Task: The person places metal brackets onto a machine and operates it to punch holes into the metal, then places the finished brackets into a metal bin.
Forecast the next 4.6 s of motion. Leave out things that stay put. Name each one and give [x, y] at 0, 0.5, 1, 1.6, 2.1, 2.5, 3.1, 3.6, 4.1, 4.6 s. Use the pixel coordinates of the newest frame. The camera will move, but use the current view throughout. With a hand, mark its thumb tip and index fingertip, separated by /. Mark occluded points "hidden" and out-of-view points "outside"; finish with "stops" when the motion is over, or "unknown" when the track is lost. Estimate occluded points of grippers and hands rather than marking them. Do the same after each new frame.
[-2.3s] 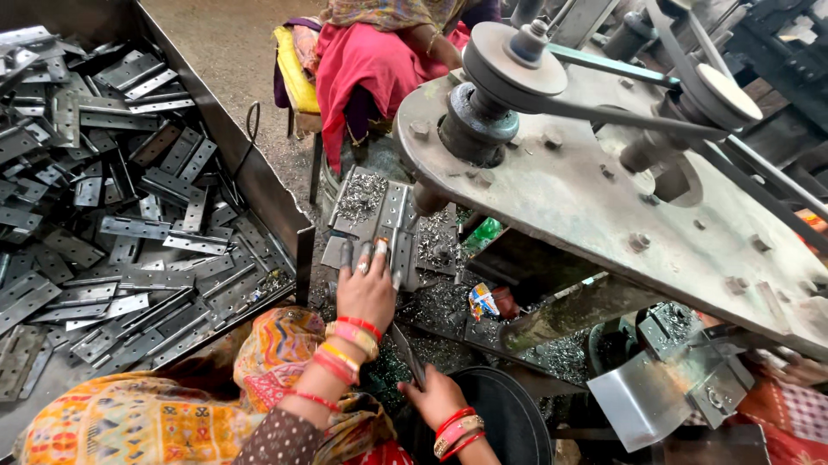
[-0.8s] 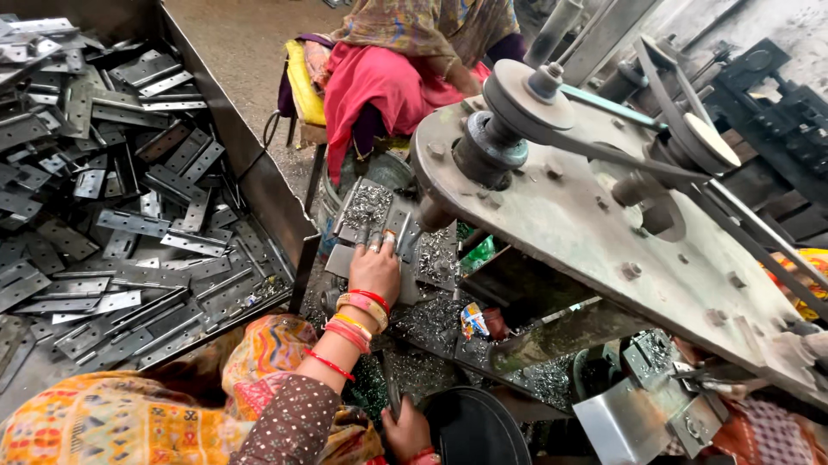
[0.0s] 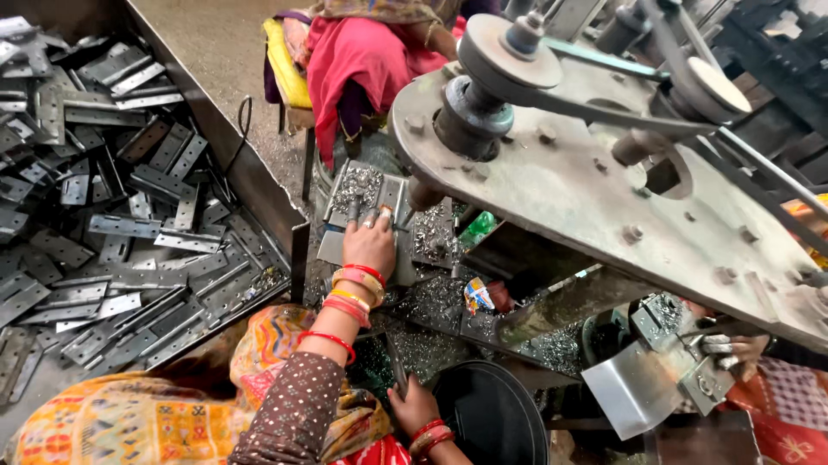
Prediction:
metal machine lever handle: [397, 368] [406, 357] [408, 361] [409, 354] [404, 380] [404, 380] [404, 380] [415, 354] [416, 344] [418, 342]
steel hinge bracket: [392, 205] [393, 262] [412, 281] [394, 259] hidden hidden hidden hidden hidden hidden
left hand: [386, 237]/[386, 236] [344, 285]/[344, 269] [390, 296]/[393, 284] [367, 267]/[377, 247] [352, 352]/[391, 319] [344, 388]/[394, 346] [320, 414]/[395, 384] [232, 302]/[231, 276] [127, 314]/[127, 305] [131, 273]/[143, 255]
right hand: [390, 389]/[403, 387] [394, 383]/[414, 383] [394, 381]/[415, 382] [399, 380]/[420, 363] [412, 347]/[412, 340] [431, 371]/[435, 363] [475, 387]/[483, 373] [427, 367]/[439, 338] [422, 367]/[446, 361] [427, 364]/[448, 357]

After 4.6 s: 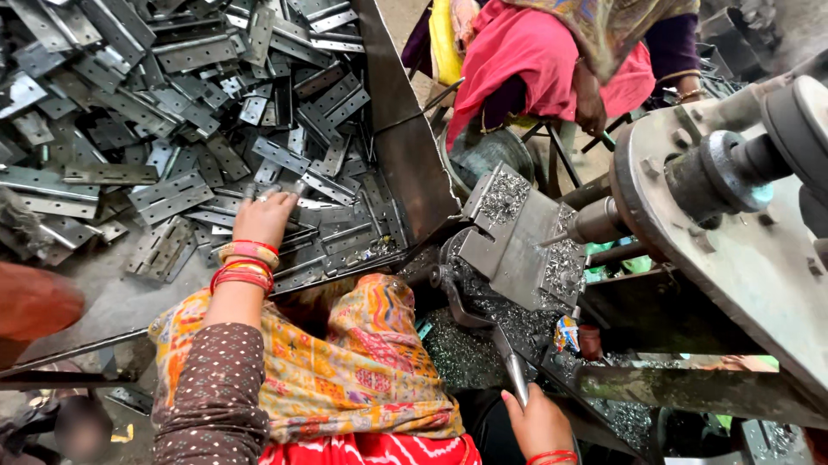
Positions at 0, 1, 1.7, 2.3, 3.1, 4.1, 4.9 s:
metal machine lever handle: [514, 369] [520, 373] [538, 440] [538, 440] [538, 440] [545, 413] [509, 395]
orange patterned cloth: [317, 368] [317, 368] [311, 401] [326, 438] [320, 421] [350, 371] [350, 371]
steel hinge bracket: [274, 203] [495, 257] [523, 275] [523, 275] [523, 275] [523, 275] [537, 270]
left hand: [283, 208]/[295, 195] [499, 294]/[505, 286] outside/[260, 444] outside outside outside/[382, 421] [524, 293]/[521, 282]
right hand: [507, 392]/[529, 393] [495, 392]/[518, 398] [463, 445]/[457, 416] outside outside [522, 389]/[535, 375] [480, 411]/[500, 411]

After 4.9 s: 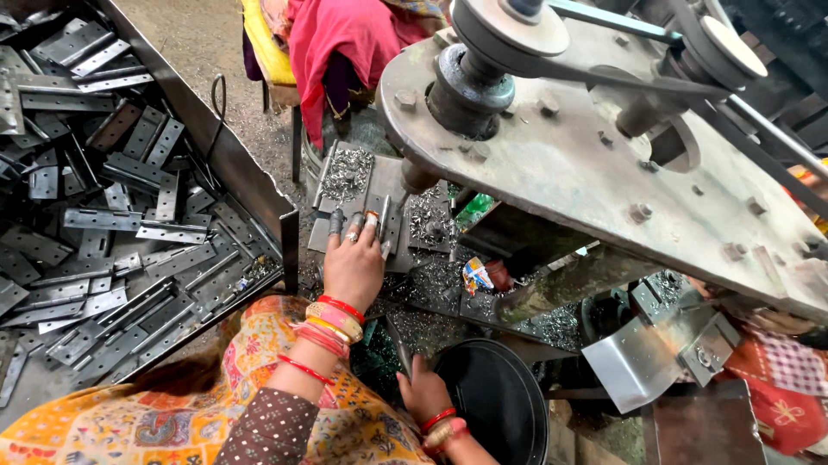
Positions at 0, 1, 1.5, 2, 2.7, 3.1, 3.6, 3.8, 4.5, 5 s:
steel hinge bracket: [382, 225] [382, 225] [383, 214] [383, 200] [378, 202] [383, 179] [382, 186] [382, 186] [395, 241] [355, 228]
left hand: [378, 250]/[374, 241] [374, 251]/[371, 243] [378, 241]/[374, 236] [376, 233]/[373, 232] [374, 237]/[373, 238] [375, 217]/[376, 223] [375, 220]/[375, 225] [376, 219]/[375, 226] [385, 255]/[387, 247] [352, 251]/[338, 221]
right hand: [398, 372]/[418, 363] [399, 369]/[419, 362] [391, 375]/[408, 365] [389, 376]/[404, 370] [392, 372]/[416, 361] [392, 369]/[407, 368] [385, 370]/[401, 361] [390, 373]/[404, 366] [394, 363]/[416, 360] [393, 366]/[415, 361]

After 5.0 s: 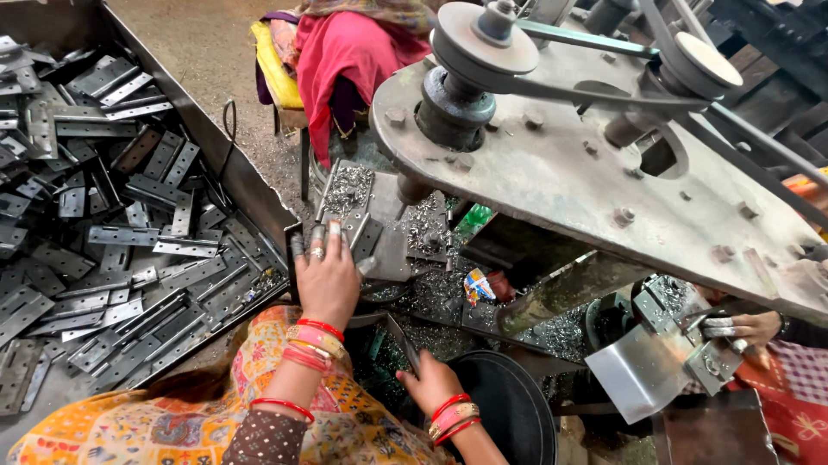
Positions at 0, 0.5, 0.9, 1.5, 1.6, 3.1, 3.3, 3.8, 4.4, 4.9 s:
steel hinge bracket: [358, 240] [382, 236] [382, 236] [381, 226] [381, 213] [385, 188] stops
steel hinge bracket: hidden hidden hidden hidden hidden hidden [141, 304] [178, 261] [380, 245] [381, 235]
left hand: [355, 263]/[342, 234] [380, 259]/[373, 244] [373, 260]/[372, 250] [373, 248]/[371, 246] [376, 243]/[375, 245] [119, 311]/[126, 294] [143, 298]/[151, 289] [180, 263]/[154, 241] [388, 272]/[367, 242] [383, 259]/[373, 244]

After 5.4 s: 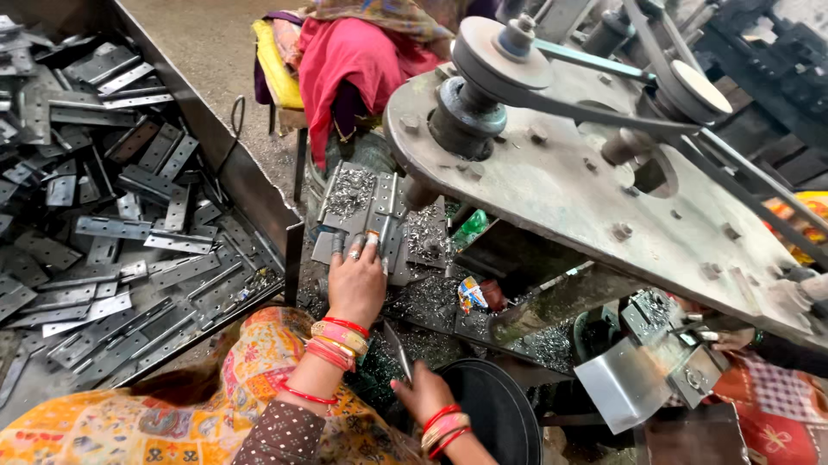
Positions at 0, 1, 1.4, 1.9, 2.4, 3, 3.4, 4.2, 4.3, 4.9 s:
steel hinge bracket: [383, 239] [384, 236] [387, 228] [386, 220] [385, 219] [387, 207] [398, 276] [351, 249] [383, 253] [381, 239]
left hand: [381, 262]/[375, 257] [373, 266]/[372, 260] [379, 253]/[378, 249] [376, 253]/[376, 255] [379, 245]/[380, 243] [382, 240]/[381, 245] [392, 301]/[393, 288] [377, 267]/[360, 249] [381, 283]/[376, 265] [375, 263]/[372, 245]
right hand: [396, 378]/[416, 372] [387, 382]/[400, 380] [396, 383]/[414, 382] [396, 381]/[416, 377] [391, 389]/[410, 385] [395, 382]/[413, 381] [396, 377]/[417, 373] [393, 380]/[416, 378] [394, 381]/[415, 377] [385, 387]/[400, 385]

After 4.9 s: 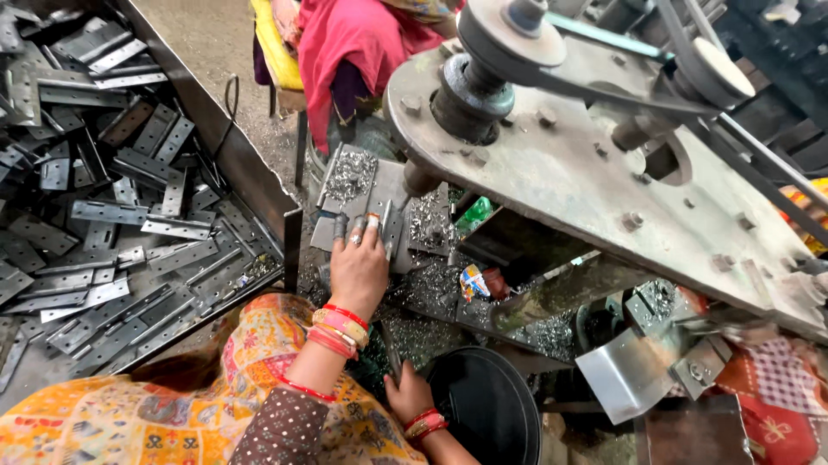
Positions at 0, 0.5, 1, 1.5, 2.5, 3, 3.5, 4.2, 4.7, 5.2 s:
metal machine lever handle: [392, 355] [394, 358] [393, 359] [395, 348] [406, 335] [407, 339] [402, 340] [398, 353] [401, 348] [402, 338]
steel hinge bracket: [383, 226] [386, 218] [385, 206] [382, 193] [389, 185] stops
steel hinge bracket: hidden hidden hidden hidden [93, 314] [157, 264] [374, 245] [385, 230] stops
left hand: [377, 251]/[374, 233] [382, 241]/[378, 232] [380, 231]/[377, 223] [377, 231]/[376, 230] [117, 313]/[105, 302] [136, 287]/[123, 256] [368, 272]/[368, 240] [382, 258]/[378, 246] [379, 253]/[376, 251] [377, 251]/[375, 250]
right hand: [385, 375]/[400, 373] [387, 371]/[400, 370] [385, 376]/[398, 376] [389, 374]/[404, 374] [400, 361]/[414, 362] [398, 363]/[413, 361] [395, 369]/[414, 368] [391, 373]/[404, 373] [393, 371]/[408, 368] [395, 366]/[414, 365]

